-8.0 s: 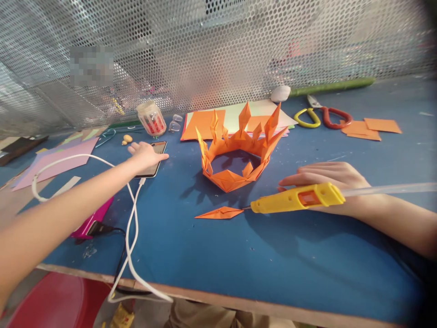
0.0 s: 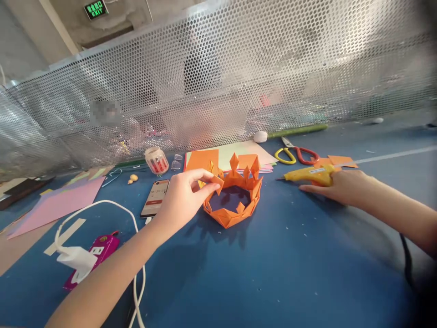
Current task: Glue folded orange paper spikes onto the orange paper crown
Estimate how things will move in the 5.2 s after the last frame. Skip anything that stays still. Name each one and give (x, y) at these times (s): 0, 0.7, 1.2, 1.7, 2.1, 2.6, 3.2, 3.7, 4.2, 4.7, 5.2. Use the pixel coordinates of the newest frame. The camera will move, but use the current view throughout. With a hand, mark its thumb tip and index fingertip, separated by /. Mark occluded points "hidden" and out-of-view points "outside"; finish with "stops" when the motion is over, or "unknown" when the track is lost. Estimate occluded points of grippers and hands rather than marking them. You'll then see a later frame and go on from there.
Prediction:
orange paper crown: (232, 199) (228, 192) stops
folded orange paper spike: (213, 180) (216, 193) (217, 194) (224, 197) (226, 203) (226, 205) (226, 206) (227, 207) (226, 204) (224, 207) (223, 208)
yellow hot glue gun: (314, 174) (313, 178) (313, 178) (313, 178) (313, 178) (313, 178) (313, 178) (313, 178) (313, 178) (322, 180) (321, 180)
left hand: (220, 184)/(217, 186) (219, 194)/(221, 196) (221, 198)/(221, 200) (223, 202)/(227, 198) (219, 215)/(223, 205) (220, 216)/(223, 216) (220, 216)/(227, 217) (220, 216)/(228, 220) (219, 216)/(223, 214) (222, 216)/(218, 224) (221, 216)/(215, 226)
right hand: (298, 185)/(334, 190) (222, 211)/(233, 199) (222, 209)/(231, 199) (224, 209)/(234, 204) (227, 211)/(234, 205) (230, 209)/(233, 204) (230, 209)/(232, 204) (230, 209)/(232, 205) (256, 204)/(256, 198) (320, 161)/(331, 166) (315, 185)/(322, 185)

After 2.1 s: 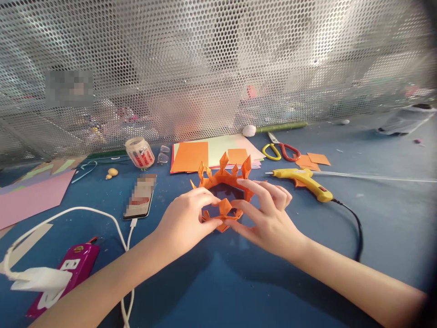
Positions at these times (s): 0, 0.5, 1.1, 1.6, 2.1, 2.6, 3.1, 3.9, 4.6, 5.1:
orange paper crown: (224, 195) (224, 195) (224, 194) (223, 195) (224, 196) (223, 196) (223, 196) (222, 194) (189, 167) (191, 156)
yellow hot glue gun: (303, 179) (303, 179) (303, 179) (303, 179) (303, 179) (305, 178) (301, 176) (325, 159) (323, 158) (332, 163)
left hand: (217, 220)/(222, 211) (217, 221)/(220, 221) (217, 220)/(224, 222) (218, 221)/(227, 225) (216, 220)/(220, 218) (219, 221)/(216, 231) (218, 221)/(213, 233) (216, 219)/(216, 225) (194, 181)/(188, 176) (204, 147)/(198, 141)
right hand: (225, 217)/(232, 209) (229, 215)/(232, 209) (228, 214)/(230, 209) (228, 214)/(231, 209) (260, 212)/(264, 210) (306, 160)/(313, 164) (296, 181)/(302, 181) (329, 161)/(342, 156) (307, 156)/(318, 147) (230, 160)/(231, 155)

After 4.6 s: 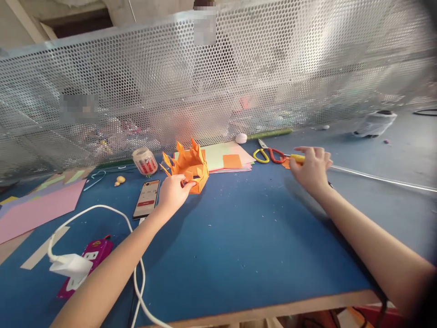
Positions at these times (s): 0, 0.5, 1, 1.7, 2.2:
orange paper crown: (189, 170) (190, 162) stops
small orange paper square: (232, 161) (229, 161) (238, 155) (241, 154) (246, 154)
pale green paper sheet: (215, 156) (215, 156) (217, 152) (212, 145) (220, 153)
left hand: (193, 181)/(188, 178) (201, 154)/(196, 149) (235, 158)/(231, 153) (217, 158)/(213, 156) (222, 160)/(216, 156)
right hand: (288, 158)/(297, 150) (225, 165)/(225, 160) (235, 162)/(237, 157) (237, 159)/(239, 153) (232, 161)/(234, 155)

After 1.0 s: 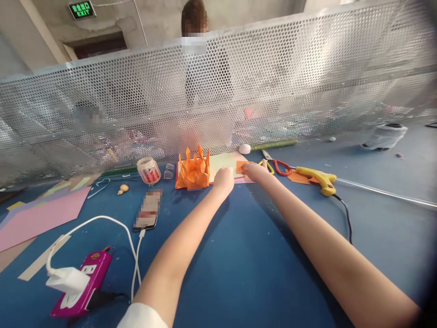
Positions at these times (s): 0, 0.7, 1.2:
left hand: (239, 170)/(234, 164) (221, 169)/(216, 166) (225, 171)/(220, 167)

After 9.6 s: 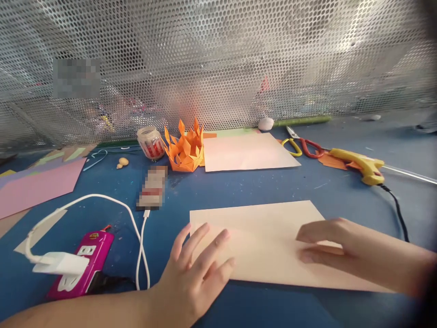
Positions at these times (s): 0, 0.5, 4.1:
pale peach paper sheet: (270, 244) (251, 230) (260, 225)
left hand: (216, 260)/(233, 264) (215, 262)/(220, 280) (218, 268)/(233, 251)
right hand: (290, 243)/(298, 251) (264, 212)/(272, 220) (246, 257)/(237, 257)

